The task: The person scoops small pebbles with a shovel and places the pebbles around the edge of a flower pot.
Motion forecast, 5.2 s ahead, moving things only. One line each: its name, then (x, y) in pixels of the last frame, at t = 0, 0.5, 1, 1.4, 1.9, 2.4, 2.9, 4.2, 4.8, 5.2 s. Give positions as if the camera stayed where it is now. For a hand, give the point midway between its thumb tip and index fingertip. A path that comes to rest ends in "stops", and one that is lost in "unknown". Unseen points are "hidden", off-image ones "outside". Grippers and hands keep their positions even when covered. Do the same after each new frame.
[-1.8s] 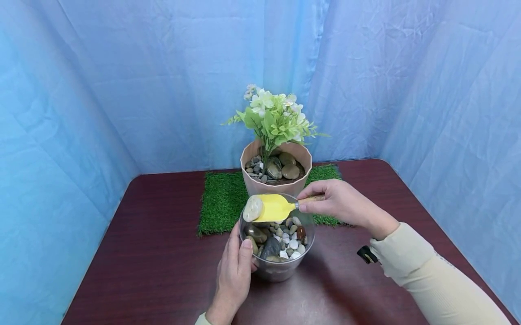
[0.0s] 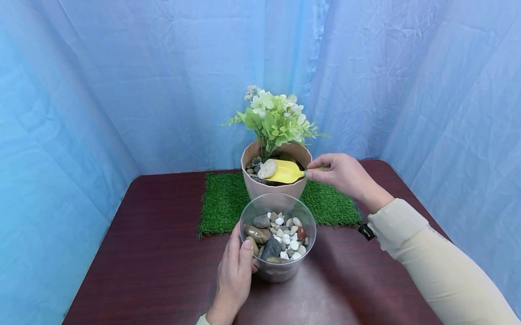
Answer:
small yellow shovel with wooden handle: (292, 172) (286, 173) (281, 173) (279, 174) (284, 171) (288, 167) (289, 170) (295, 220) (294, 224) (295, 224)
cream oval pebble: (267, 169) (261, 172) (258, 172) stops
right hand: (308, 173) (301, 172) (293, 172) (290, 172) (295, 171) (301, 168) (307, 173) (314, 216) stops

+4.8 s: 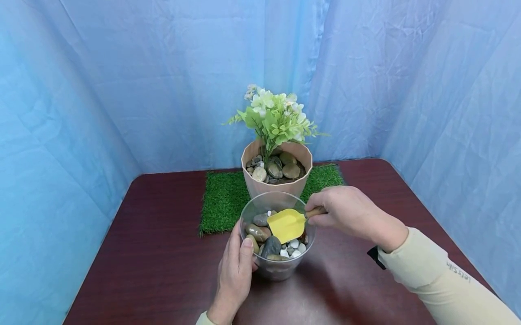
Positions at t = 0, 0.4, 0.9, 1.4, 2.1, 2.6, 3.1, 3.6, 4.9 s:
small yellow shovel with wooden handle: (294, 222) (295, 222) (295, 229) (293, 230) (288, 232) (285, 231) (284, 227) (282, 223) (299, 178)
dark gray oblong pebble: (272, 246) (272, 246) (271, 245) (268, 245) (266, 244) (263, 241) (260, 236) (257, 229) (275, 180)
right hand: (311, 219) (312, 218) (312, 222) (309, 224) (302, 226) (299, 225) (298, 222) (296, 219) (317, 175)

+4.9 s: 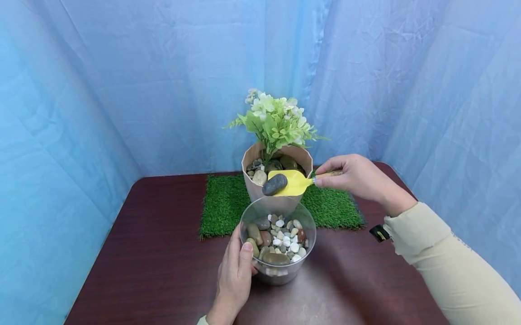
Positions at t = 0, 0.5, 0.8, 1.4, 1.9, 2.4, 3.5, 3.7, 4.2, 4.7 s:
small yellow shovel with wooden handle: (299, 182) (302, 173) (303, 170) (303, 169) (301, 170) (301, 172) (305, 162) (305, 164) stops
dark gray oblong pebble: (275, 184) (278, 175) (280, 172) (281, 172) (277, 177) (275, 180) stops
right hand: (317, 179) (317, 170) (319, 166) (318, 165) (315, 165) (313, 167) (318, 161) (318, 163) (322, 162) (326, 165)

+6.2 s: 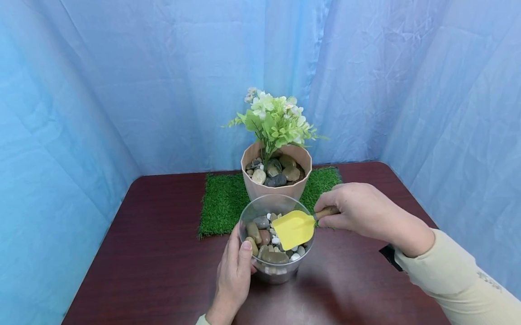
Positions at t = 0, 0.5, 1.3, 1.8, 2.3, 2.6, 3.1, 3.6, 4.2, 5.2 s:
small yellow shovel with wooden handle: (301, 226) (301, 228) (293, 240) (291, 243) (287, 243) (288, 245) (287, 243) (286, 238) (286, 223) (284, 197)
brown oblong pebble: (275, 257) (275, 257) (271, 257) (268, 258) (266, 257) (266, 256) (265, 255) (262, 247) (259, 226) (261, 189)
right hand: (320, 222) (320, 225) (309, 237) (307, 238) (303, 239) (303, 240) (303, 239) (303, 234) (304, 225) (303, 202)

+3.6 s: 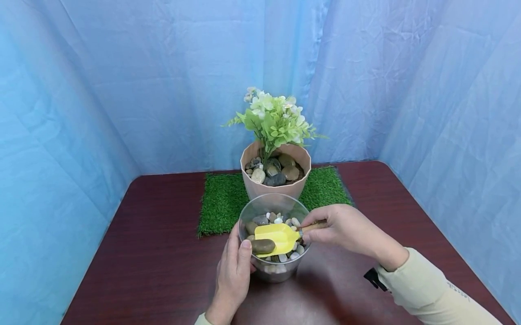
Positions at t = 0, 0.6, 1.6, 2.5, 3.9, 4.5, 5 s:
small yellow shovel with wooden handle: (286, 237) (285, 223) (283, 196) (293, 172) (300, 167) stops
brown oblong pebble: (261, 246) (258, 225) (260, 189) (274, 163) (294, 158) (300, 159) hidden
right hand: (302, 233) (304, 224) (302, 201) (305, 179) (312, 171) (314, 170) (317, 171)

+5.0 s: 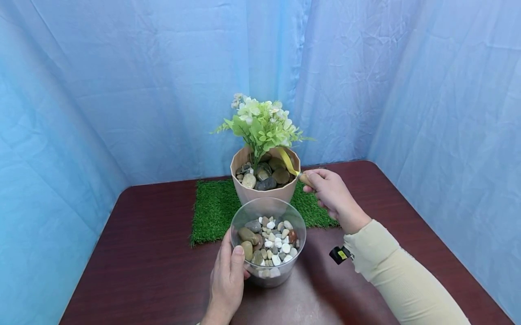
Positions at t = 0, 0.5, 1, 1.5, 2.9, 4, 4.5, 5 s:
small yellow shovel with wooden handle: (290, 166) (290, 167) (291, 167) (291, 168) (282, 193) (285, 236) (283, 238) (278, 237)
right hand: (306, 173) (306, 175) (305, 175) (307, 176) (304, 201) (302, 237) (303, 237) (297, 237)

